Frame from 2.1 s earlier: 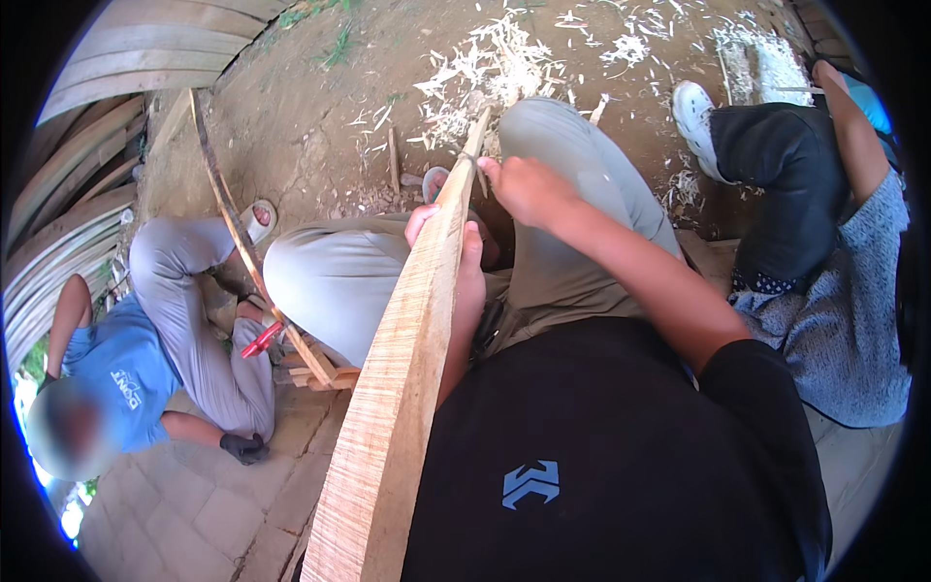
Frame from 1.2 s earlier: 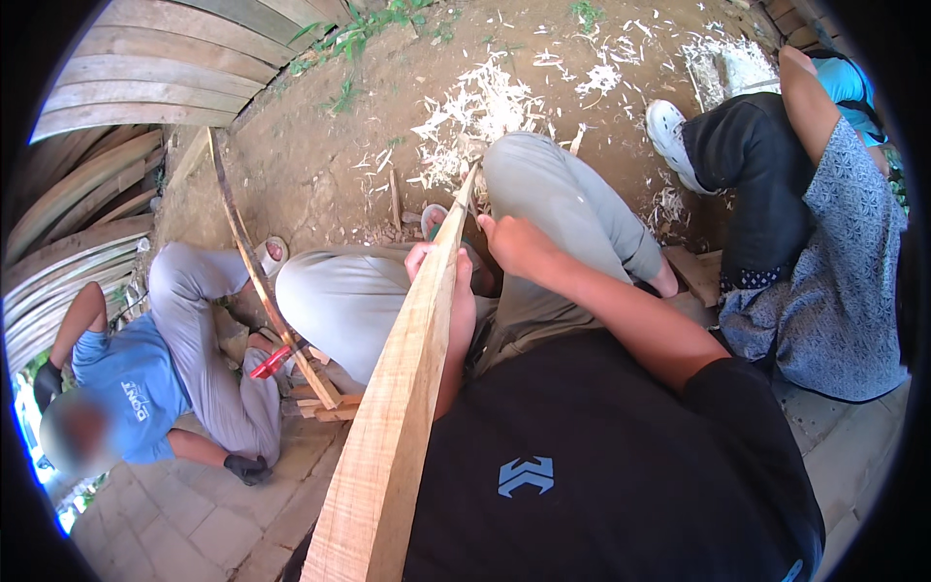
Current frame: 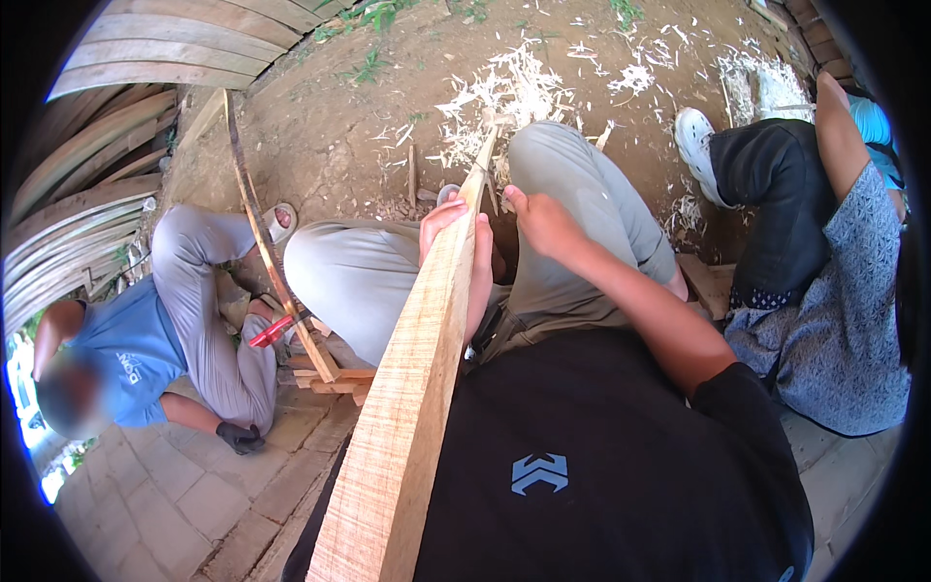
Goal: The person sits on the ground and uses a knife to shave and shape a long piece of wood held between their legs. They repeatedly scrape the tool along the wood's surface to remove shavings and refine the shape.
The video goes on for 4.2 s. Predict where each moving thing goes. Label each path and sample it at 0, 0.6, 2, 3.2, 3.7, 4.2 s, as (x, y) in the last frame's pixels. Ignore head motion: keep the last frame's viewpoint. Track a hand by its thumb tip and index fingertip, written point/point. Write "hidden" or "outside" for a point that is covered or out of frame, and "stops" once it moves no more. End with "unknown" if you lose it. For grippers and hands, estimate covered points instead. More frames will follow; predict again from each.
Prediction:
long tapered piece of pale wood: (422, 342) (426, 326) (429, 327) (433, 330) (436, 343) (482, 359)
small carving knife: (498, 185) (501, 172) (504, 179) (505, 184) (513, 188) (520, 191)
left hand: (478, 223)/(463, 208) (480, 206)/(465, 192) (480, 202)/(466, 189) (483, 210)/(471, 200) (480, 225)/(468, 224) (491, 219)/(474, 221)
right hand: (510, 186)/(529, 225) (510, 175)/(533, 213) (517, 181)/(535, 217) (514, 185)/(538, 223) (507, 191)/(533, 226) (533, 204)/(526, 198)

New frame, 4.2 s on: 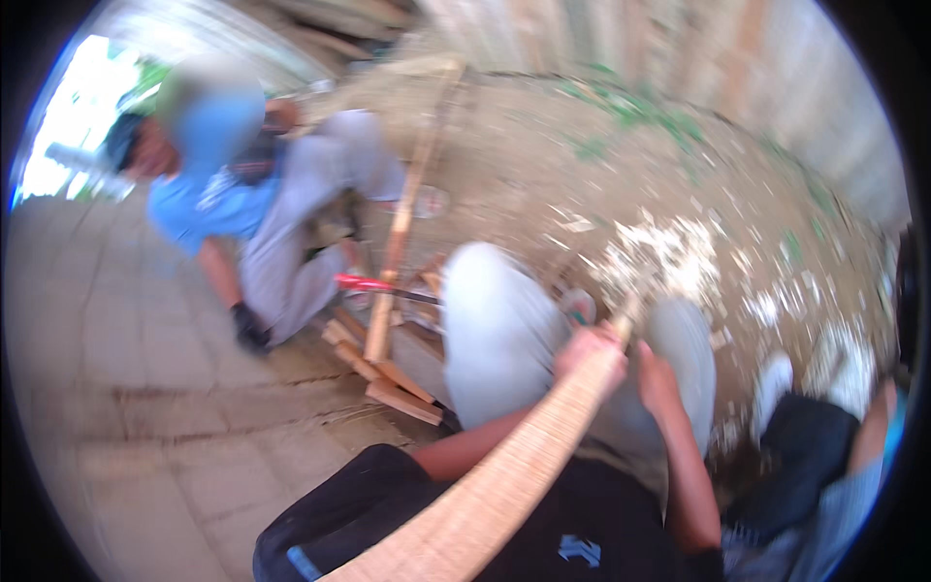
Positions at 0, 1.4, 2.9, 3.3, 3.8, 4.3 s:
long tapered piece of pale wood: (538, 448) (514, 418) (522, 408) stops
small carving knife: (639, 342) (625, 328) (629, 335) (626, 320) (633, 334) (633, 322)
right hand: (642, 359)/(637, 350) (633, 335)/(624, 369) (634, 345)/(628, 379) (628, 326)/(625, 356) (641, 344)/(638, 380) (639, 327)/(639, 359)

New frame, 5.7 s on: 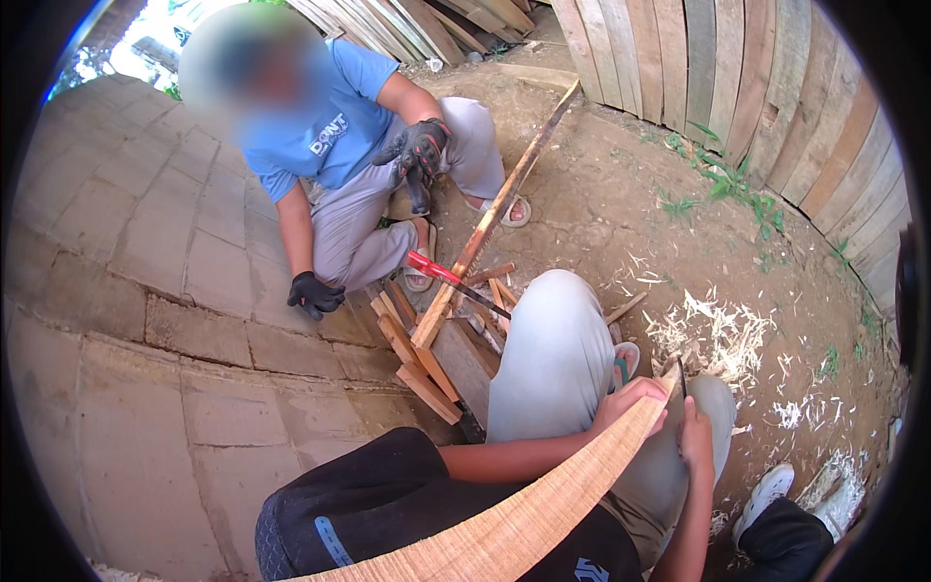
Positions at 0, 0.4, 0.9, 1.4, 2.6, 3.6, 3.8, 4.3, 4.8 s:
long tapered piece of pale wood: (575, 489) (575, 490) (573, 491) (574, 489) (557, 446) (557, 442) (558, 440) (567, 460) (573, 488)
small carving knife: (685, 390) (684, 390) (683, 388) (684, 388) (674, 402) (672, 396) (670, 391) (676, 412) (681, 392)
right hand: (692, 397)/(681, 433) (690, 396)/(684, 429) (689, 395)/(684, 428) (693, 395)/(686, 430) (684, 411)/(671, 445) (679, 408)/(666, 440) (677, 399)/(665, 429) (677, 431)/(677, 434) (686, 395)/(677, 423)

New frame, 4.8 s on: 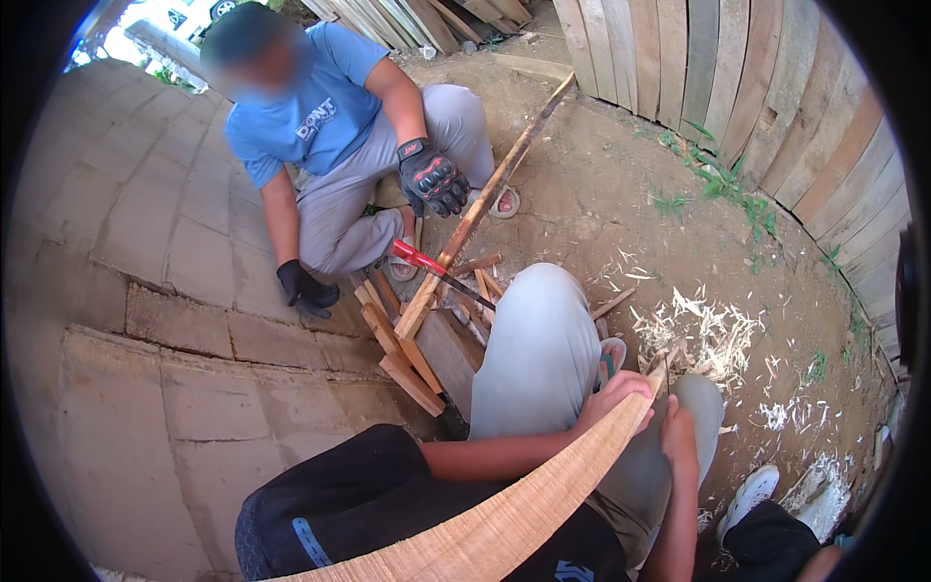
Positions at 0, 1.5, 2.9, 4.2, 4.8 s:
long tapered piece of pale wood: (560, 485) (535, 438) (533, 425) (537, 421) (543, 416)
left hand: (648, 414)/(647, 390) (629, 405)/(638, 388) stops
right hand: (674, 393)/(665, 420) (669, 389)/(657, 426) (665, 383)/(653, 416) (664, 382)/(649, 406) (654, 385)/(639, 404)

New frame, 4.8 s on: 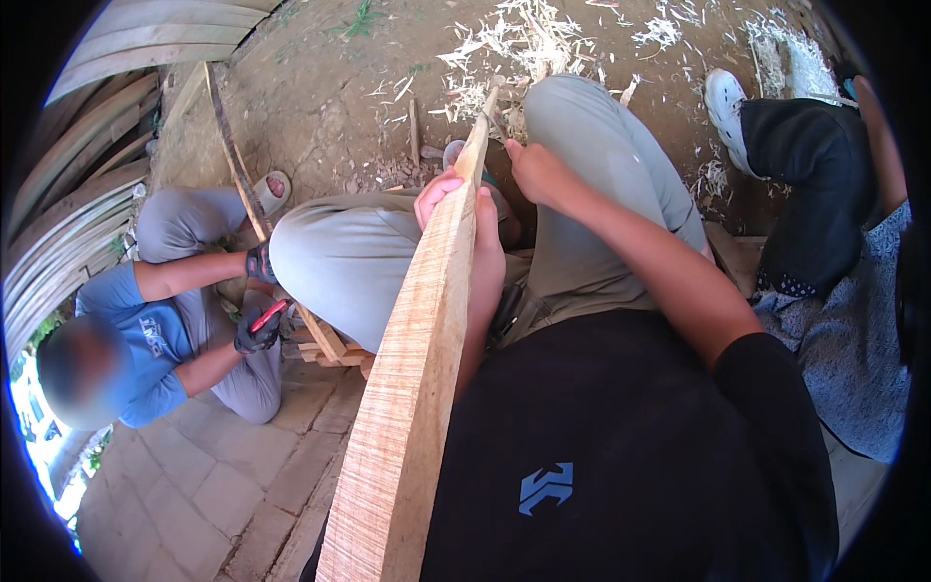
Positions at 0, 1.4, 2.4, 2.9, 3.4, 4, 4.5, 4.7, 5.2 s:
small carving knife: (503, 137) (502, 138) (500, 136) (492, 115) (491, 145) (506, 139) (493, 134) (499, 132) (497, 120)
right hand: (506, 145)/(523, 169) (508, 142)/(508, 180) (504, 141)/(510, 166) (491, 117)/(500, 140) (479, 162)/(499, 170) (517, 142)/(522, 186) (497, 133)/(503, 180) (504, 133)/(504, 170) (499, 121)/(502, 160)

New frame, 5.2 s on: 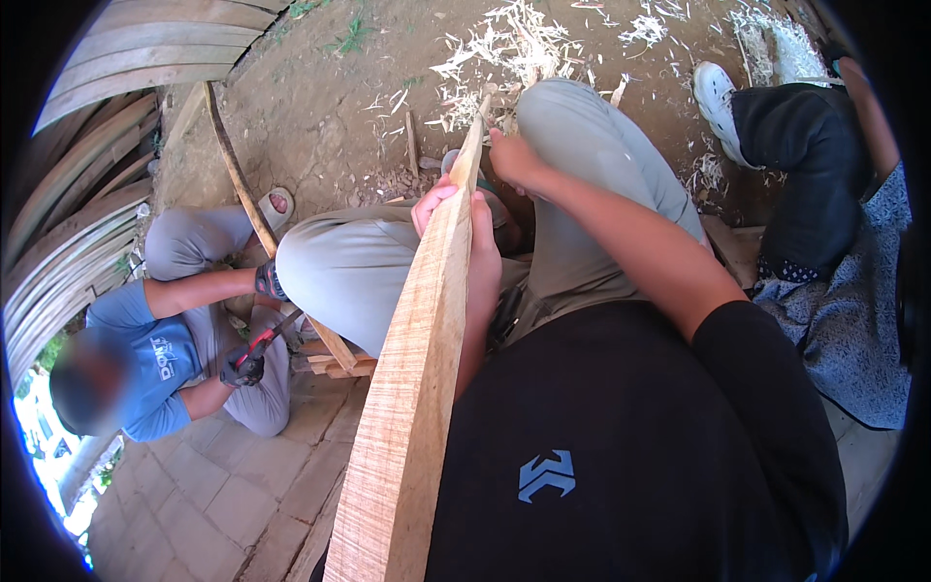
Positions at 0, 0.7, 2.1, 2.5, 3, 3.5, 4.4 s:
long tapered piece of pale wood: (428, 320) (431, 320) (430, 316) (432, 315) (438, 319) (456, 322) (479, 310)
small carving knife: (490, 128) (487, 133) (495, 144) (494, 140) (497, 136) (489, 128) (500, 73)
left hand: (476, 199)/(450, 187) (474, 199)/(449, 188) (475, 197)/(449, 185) (475, 198)/(448, 186) (477, 199)/(451, 187) (480, 199)/(457, 188) (487, 184)/(459, 176)
right hand: (492, 129)/(498, 167) (490, 126)/(498, 161) (499, 143)/(504, 176) (496, 140)/(503, 169) (499, 135)/(504, 173) (497, 133)/(505, 174) (504, 74)/(515, 114)

